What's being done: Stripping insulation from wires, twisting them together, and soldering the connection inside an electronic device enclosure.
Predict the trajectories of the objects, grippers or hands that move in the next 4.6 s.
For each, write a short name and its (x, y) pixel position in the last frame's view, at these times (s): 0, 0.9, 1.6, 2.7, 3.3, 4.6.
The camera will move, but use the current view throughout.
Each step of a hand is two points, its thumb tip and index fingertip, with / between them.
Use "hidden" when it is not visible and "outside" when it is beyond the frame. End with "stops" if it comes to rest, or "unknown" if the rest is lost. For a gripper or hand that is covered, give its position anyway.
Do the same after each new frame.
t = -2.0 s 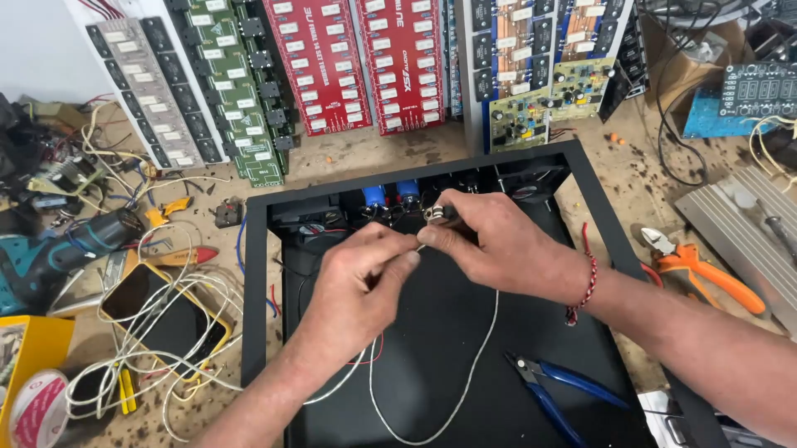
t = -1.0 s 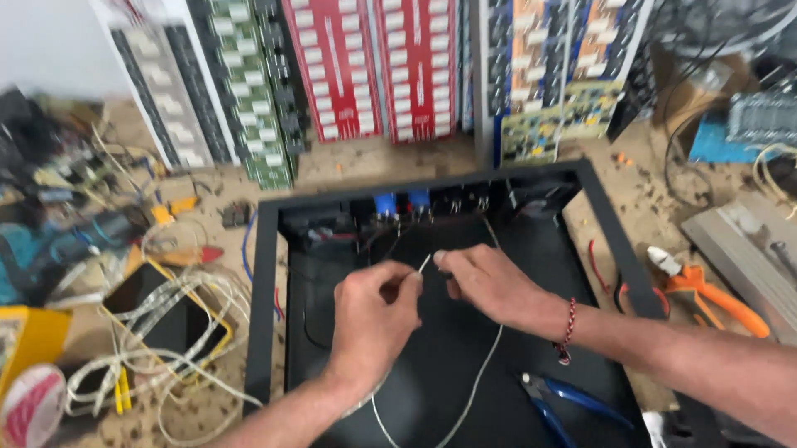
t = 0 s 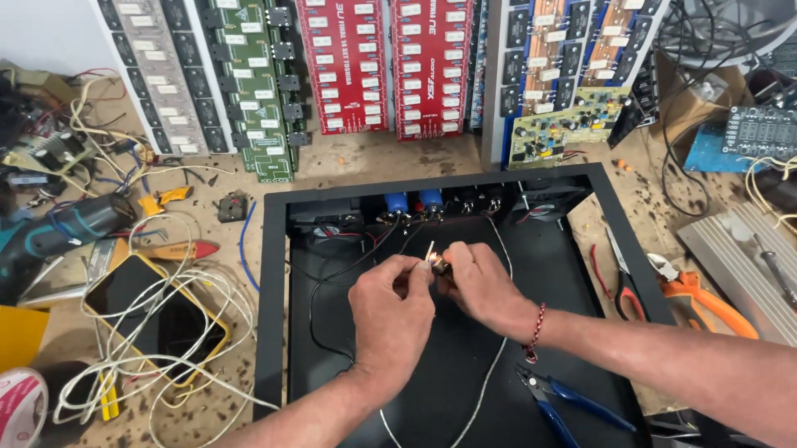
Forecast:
right hand: (452, 263)/(461, 290) (455, 250)/(464, 280) stops

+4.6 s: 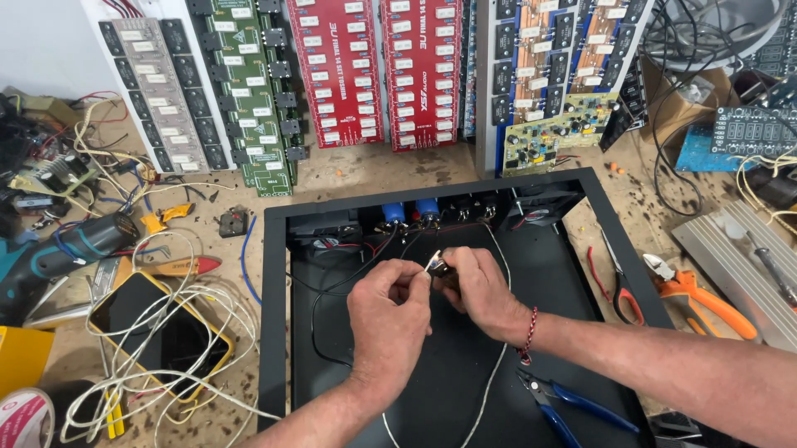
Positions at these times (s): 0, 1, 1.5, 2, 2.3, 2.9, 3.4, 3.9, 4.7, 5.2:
long white cable: (430, 263) (431, 260) (432, 259) (433, 262) (433, 262) (439, 256) (460, 273) (444, 272) (497, 340) (466, 252)
green lighter: (443, 271) (445, 270) (445, 269) (446, 270) (446, 272) (465, 291) (499, 342) stops
left hand: (424, 276)/(434, 284) (419, 267)/(438, 287) (414, 271)/(436, 294) (417, 268)/(436, 294) (415, 271)/(437, 290) (425, 266)/(440, 289) (450, 282)/(462, 294) (430, 283)/(439, 292) (456, 325)/(453, 340) (447, 257)/(446, 285)
right hand: (451, 253)/(456, 291) (455, 254)/(456, 288) (456, 254)/(456, 284) (453, 252)/(449, 287) (456, 255)/(456, 287) (459, 286)/(485, 313) (494, 275)/(485, 245) (680, 129)/(672, 159) (540, 326)/(554, 322) (782, 210)/(751, 188)

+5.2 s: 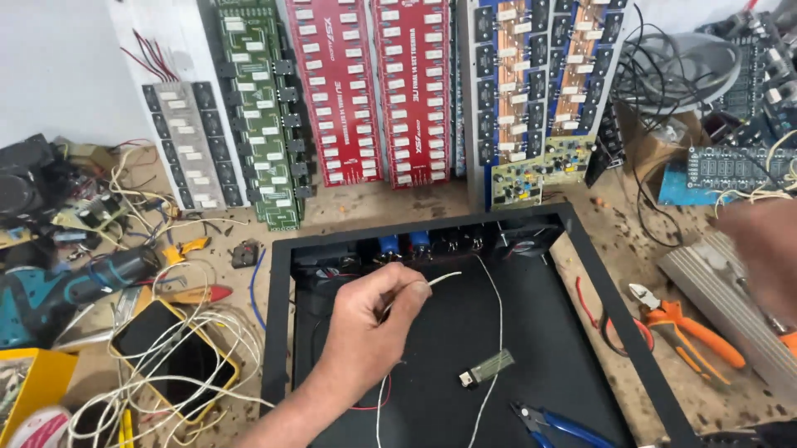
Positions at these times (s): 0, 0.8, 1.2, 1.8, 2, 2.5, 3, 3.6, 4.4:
long white cable: (438, 280) (429, 273) (423, 221) (432, 226) (438, 237) (438, 243) (435, 248) (436, 255) (432, 248)
left hand: (421, 284)/(421, 309) (435, 278)/(434, 294) (425, 233)/(424, 239) (428, 248)/(434, 237) (435, 252)/(441, 244) (436, 254)/(438, 245) (426, 255)/(439, 277) (434, 259)/(437, 264) (432, 254)/(435, 255)
right hand: (745, 244)/(717, 224) (425, 264)/(433, 273) (440, 210)/(427, 203) (450, 230)/(434, 227) (454, 228)/(436, 221) (453, 233)/(441, 241) (448, 242)/(439, 243) (442, 253)/(453, 259) (443, 246)/(434, 249)

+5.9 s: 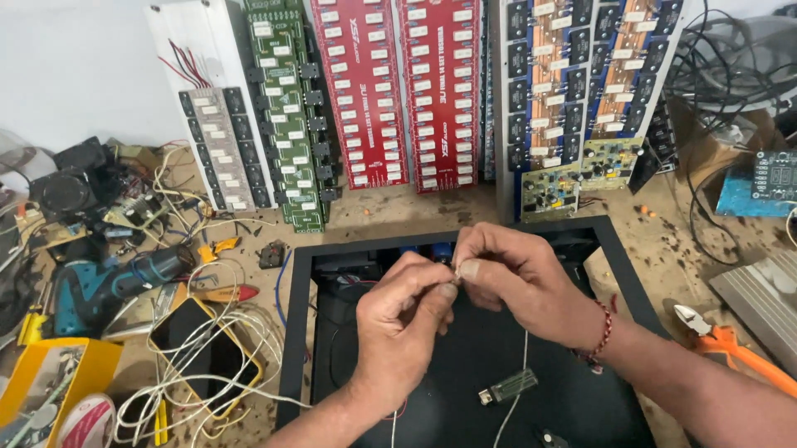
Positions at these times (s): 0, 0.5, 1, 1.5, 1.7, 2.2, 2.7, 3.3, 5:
left hand: (449, 284)/(459, 287) (443, 279)/(456, 272) (443, 276)/(454, 280) (441, 276)/(451, 272) (440, 274)/(451, 276) (439, 277)/(454, 294) (452, 286)/(457, 272) (451, 267)/(461, 264) outside
right hand: (464, 262)/(465, 282) (459, 286)/(465, 292) (470, 271)/(449, 259) (464, 268)/(446, 248) (454, 270)/(444, 262) (462, 274)/(452, 270) (462, 268)/(456, 270) (466, 244)/(458, 265) unknown

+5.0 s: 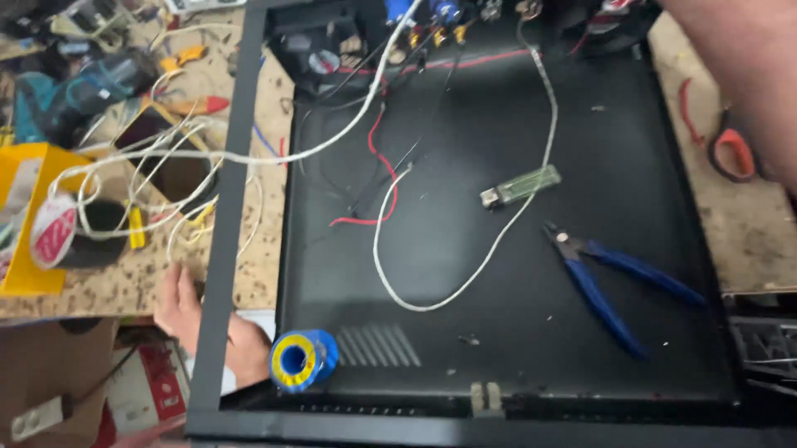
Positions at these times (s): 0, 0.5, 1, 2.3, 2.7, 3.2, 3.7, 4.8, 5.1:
long white cable: hidden outside outside outside outside outside (511, 122) (495, 49) (496, 54)
left hand: (302, 286)/(286, 234) (174, 42)/outside outside outside outside (460, 9)/(479, 5) (477, 101)/(499, 103) (477, 62)/(463, 90) (481, 61)/(482, 80)

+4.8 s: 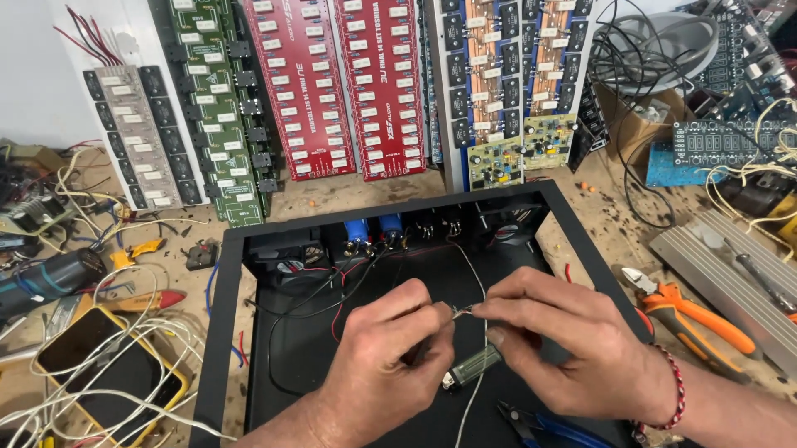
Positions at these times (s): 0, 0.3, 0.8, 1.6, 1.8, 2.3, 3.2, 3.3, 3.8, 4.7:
long white cable: (460, 312) (460, 315) (479, 342) (473, 320) (475, 326) (473, 331) (478, 334) (477, 334) (462, 304) (476, 337)
left hand: (446, 316)/(441, 342) (450, 317)/(454, 334) (450, 329)/(464, 348) (466, 327)/(472, 328) (468, 331)/(474, 330) (464, 334)/(470, 339) (467, 336)/(455, 361) (462, 336)/(453, 368) (445, 314)/(451, 316) (463, 332)/(484, 339)
right hand: (494, 325)/(472, 311) (506, 310)/(480, 295) (493, 330)/(496, 345) (508, 325)/(504, 304) (495, 337)/(491, 316) (508, 301)/(508, 296) (494, 327)/(506, 339) (494, 331)/(510, 342) (507, 298)/(494, 287) (486, 324)/(492, 335)

